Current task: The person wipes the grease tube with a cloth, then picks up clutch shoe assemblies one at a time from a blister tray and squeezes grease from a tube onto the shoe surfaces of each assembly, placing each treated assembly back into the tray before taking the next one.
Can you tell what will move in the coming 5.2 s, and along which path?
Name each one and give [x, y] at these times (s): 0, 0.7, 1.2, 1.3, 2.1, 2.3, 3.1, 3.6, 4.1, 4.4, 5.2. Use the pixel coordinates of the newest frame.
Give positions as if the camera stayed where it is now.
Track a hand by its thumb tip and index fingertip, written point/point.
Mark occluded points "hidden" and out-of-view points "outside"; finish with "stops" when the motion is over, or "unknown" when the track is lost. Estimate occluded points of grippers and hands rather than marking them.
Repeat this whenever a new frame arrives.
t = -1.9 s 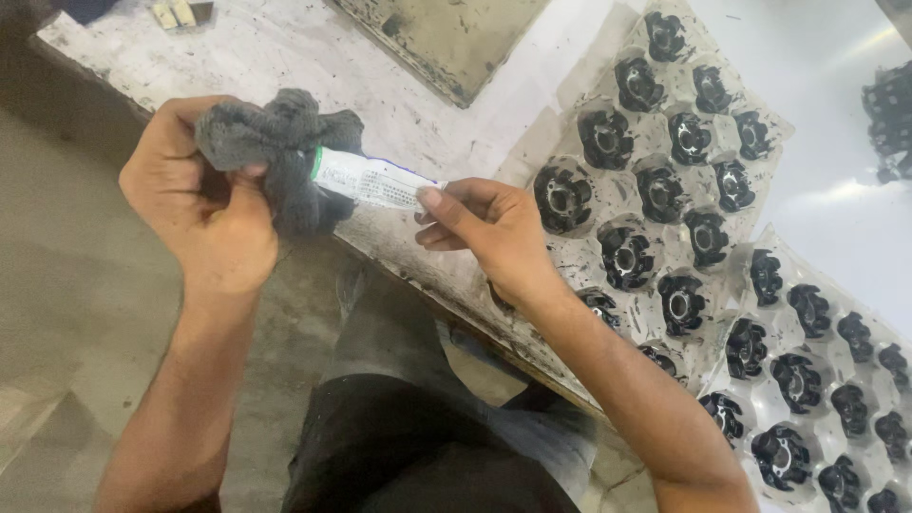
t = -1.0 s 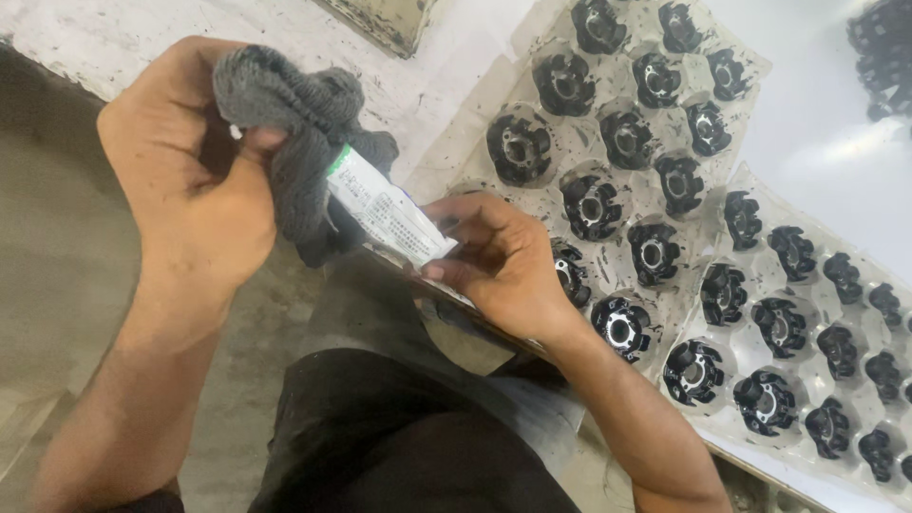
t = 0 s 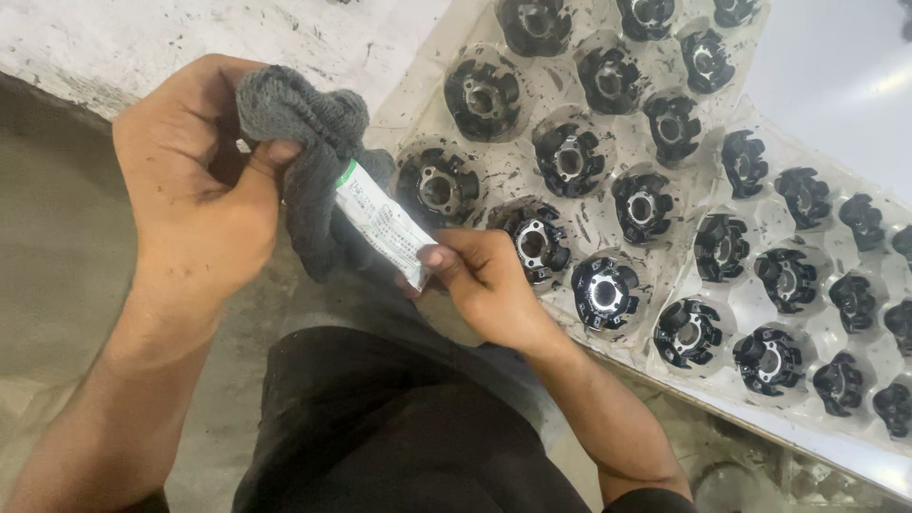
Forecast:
gray knitted cloth glove: [314, 150] [337, 127] [329, 104] [331, 114] [348, 154] [357, 194] [336, 171] [329, 162] [346, 165] [349, 181] [339, 149]
white and blue grease tube: [380, 221] [381, 218] [384, 206] [385, 214] [389, 231] [393, 247] [391, 241] [387, 236] [408, 282] [418, 315] [411, 284]
left hand: [279, 135]/[296, 92] [298, 129]/[312, 104] [307, 113]/[315, 103] [308, 125]/[317, 116] [318, 150]/[328, 142] [326, 175]/[336, 166] [314, 162]/[321, 153] [304, 149]/[310, 131] [327, 144]/[359, 148] [337, 161]/[369, 150] [319, 153]/[326, 122]
right hand: [427, 250]/[407, 271] [407, 264]/[403, 273] [416, 242]/[404, 262] [429, 238]/[407, 266] [400, 280]/[393, 269] [404, 290]/[399, 291] [418, 279]/[408, 281] [420, 278]/[404, 264] [456, 447]/[432, 393] [459, 484]/[441, 434] [481, 352]/[493, 334]

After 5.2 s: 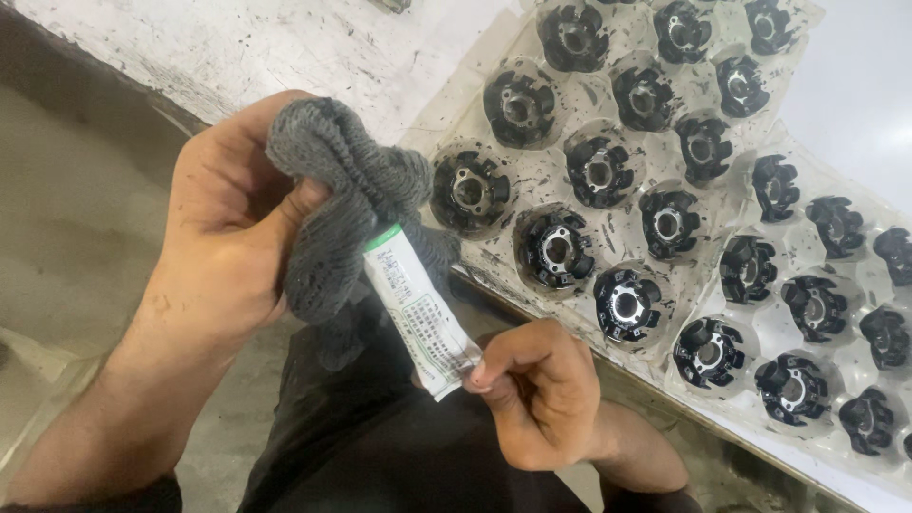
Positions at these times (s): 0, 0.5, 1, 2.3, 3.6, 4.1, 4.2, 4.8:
gray knitted cloth glove: [339, 202] [375, 249] [381, 253] [367, 279] [291, 5] stops
white and blue grease tube: [416, 306] [420, 367] [412, 369] [457, 287] [599, 316] [590, 366] [582, 374] [570, 378]
round black clutch shoe assembly: [470, 190] [470, 190] [470, 190] [470, 190] [481, 263] [455, 236] [468, 258] [482, 288]
left hand: [334, 179]/[343, 150] [358, 212]/[389, 199] [355, 217]/[383, 213] [346, 258]/[357, 239] [434, 280]/[450, 280] [430, 248]/[462, 179] [445, 272]/[483, 221] [479, 309]/[515, 256]
right hand: [482, 380]/[494, 363] [451, 453]/[423, 476] [416, 494]/[397, 436] [476, 302]/[495, 271] [612, 344]/[618, 305] [598, 394]/[634, 378] [591, 404]/[631, 390] [578, 389]/[608, 392]

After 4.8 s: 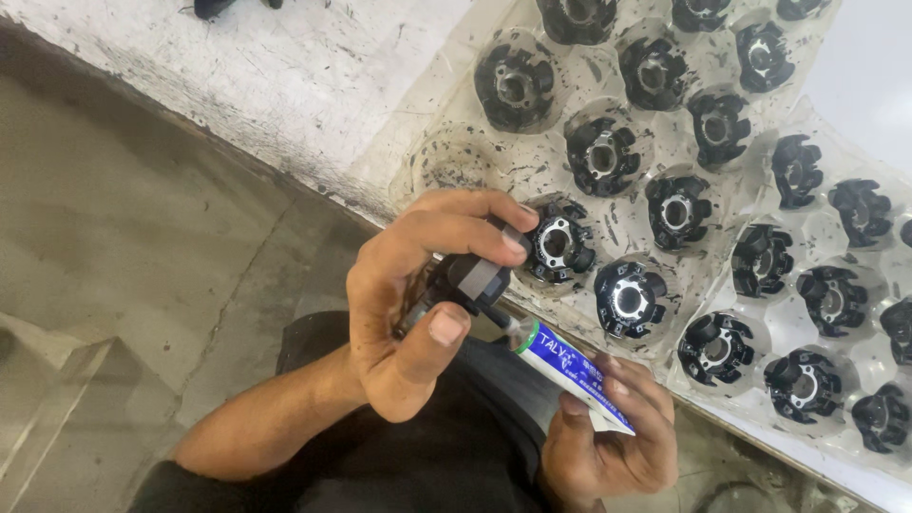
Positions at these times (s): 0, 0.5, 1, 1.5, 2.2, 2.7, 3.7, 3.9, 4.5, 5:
white and blue grease tube: [567, 370] [563, 377] [567, 379] [592, 380] [571, 371] [579, 355] [640, 337] [646, 380] [590, 417] [584, 410]
round black clutch shoe assembly: [463, 282] [461, 270] [455, 271] [456, 269] [455, 268] [430, 212] [473, 174] stops
round black clutch shoe assembly: [514, 86] [514, 86] [514, 86] [514, 86] [514, 86] [514, 86] [551, 237] [535, 213] [543, 275] [543, 273]
left hand: [459, 306]/[501, 245] [455, 288]/[497, 235] [410, 259]/[465, 226] [395, 240]/[461, 200] [397, 227]/[465, 213] [357, 160]/[444, 156] [505, 267]/[534, 184] [477, 217]/[522, 149] [530, 302]/[572, 255] [517, 300]/[564, 257]
right hand: [575, 382]/[607, 385] [573, 387]/[607, 395] [580, 391]/[613, 395] [607, 400]/[646, 396] [582, 399]/[617, 392] [598, 377]/[624, 366] [656, 379]/[669, 342] [654, 406]/[678, 380] [590, 426]/[637, 451] [589, 404]/[633, 436]

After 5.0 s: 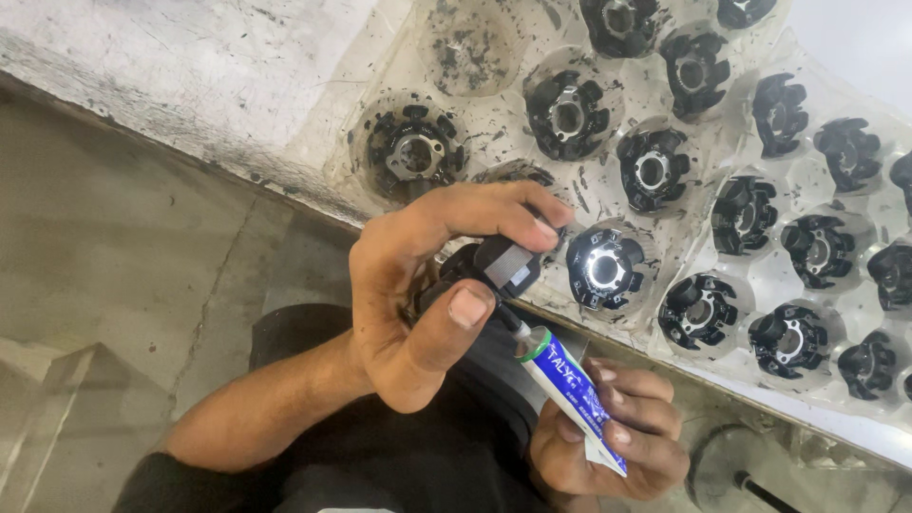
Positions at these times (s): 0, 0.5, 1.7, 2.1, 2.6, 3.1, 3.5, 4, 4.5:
white and blue grease tube: [570, 390] [567, 393] [591, 380] [588, 382] [583, 372] [637, 365] [651, 350] [673, 301] [581, 317]
round black clutch shoe assembly: [477, 275] [486, 258] [479, 260] [481, 254] [484, 238] [462, 44] stops
round black clutch shoe assembly: [566, 114] [566, 114] [566, 114] [566, 114] [566, 114] [566, 114] [580, 115] [632, 266] [611, 265]
left hand: [472, 295]/[526, 238] [461, 267]/[510, 230] [404, 223]/[480, 201] [401, 216]/[477, 200] [386, 175]/[473, 185] [454, 17]/[450, 14] [545, 147]/[533, 115] [543, 312]/[541, 249] [487, 243]/[511, 174]
right hand: [574, 384]/[621, 414] [571, 391]/[620, 424] [591, 407]/[652, 416] [590, 410]/[646, 419] [596, 400]/[642, 403] [661, 397]/[686, 378] [684, 385]/[694, 363] [677, 347]/[697, 321] [601, 347]/[620, 317]

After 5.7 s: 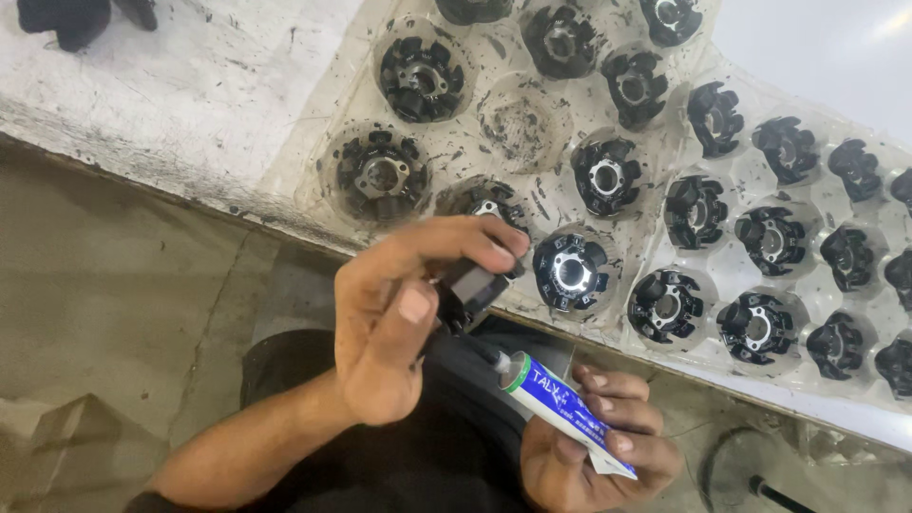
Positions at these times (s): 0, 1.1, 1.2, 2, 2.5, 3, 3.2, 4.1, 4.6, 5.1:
white and blue grease tube: [559, 408] [549, 406] [549, 407] [574, 397] [562, 385] [635, 368] [659, 363] [642, 359] [563, 398] [558, 400]
round black clutch shoe assembly: [463, 292] [454, 274] [454, 273] [450, 274] [449, 269] [467, 142] [512, 101] [521, 122] stops
round black clutch shoe assembly: [484, 211] [484, 211] [484, 211] [484, 211] [484, 211] [484, 211] [484, 211] [480, 291] [449, 243] [477, 285]
left hand: [409, 282]/[489, 256] [416, 279]/[480, 257] [413, 277]/[476, 254] [383, 243]/[448, 221] [386, 235]/[450, 219] [421, 85]/[467, 102] [521, 39]/[519, 54] [456, 336]/[454, 298] [417, 275]/[455, 188] [471, 312]/[501, 251]
right hand: [567, 433]/[619, 440] [555, 405]/[599, 435] [555, 407]/[598, 437] [580, 431]/[633, 434] [568, 413]/[617, 418] [654, 389]/[685, 393] [681, 391]/[709, 384] [656, 392]/[680, 377] [572, 413]/[622, 421] [563, 415]/[609, 430]

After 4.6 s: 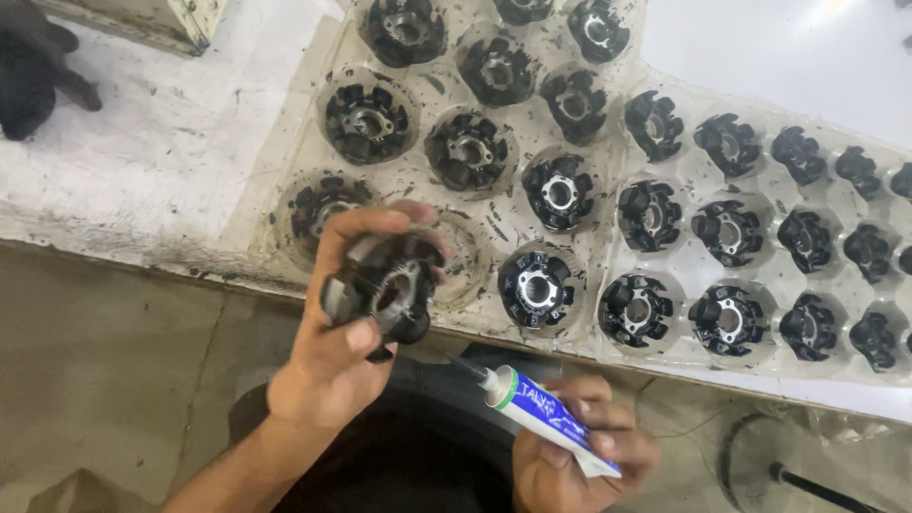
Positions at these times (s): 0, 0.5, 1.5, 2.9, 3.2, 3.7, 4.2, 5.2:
white and blue grease tube: [546, 416] [540, 419] [534, 409] [538, 398] [609, 408] [676, 415] [671, 386] [560, 444]
round black clutch shoe assembly: [388, 288] [409, 329] [402, 310] [406, 292] [440, 255] [438, 247] stops
round black clutch shoe assembly: [537, 288] [537, 288] [537, 288] [537, 288] [537, 288] [537, 288] [537, 323] [446, 366]
left hand: [367, 319]/[401, 228] [420, 351]/[448, 285] [370, 310]/[412, 271] [341, 254]/[415, 239] [444, 228]/[453, 220] [491, 307]/[511, 277] [540, 385]/[521, 333] [460, 380]/[487, 317]
right hand: [556, 430]/[605, 431] [546, 433]/[592, 443] [540, 422]/[593, 432] [549, 420]/[601, 426] [624, 430]/[675, 438] [691, 434]/[737, 438] [689, 416]/[712, 402] [565, 452]/[612, 473]

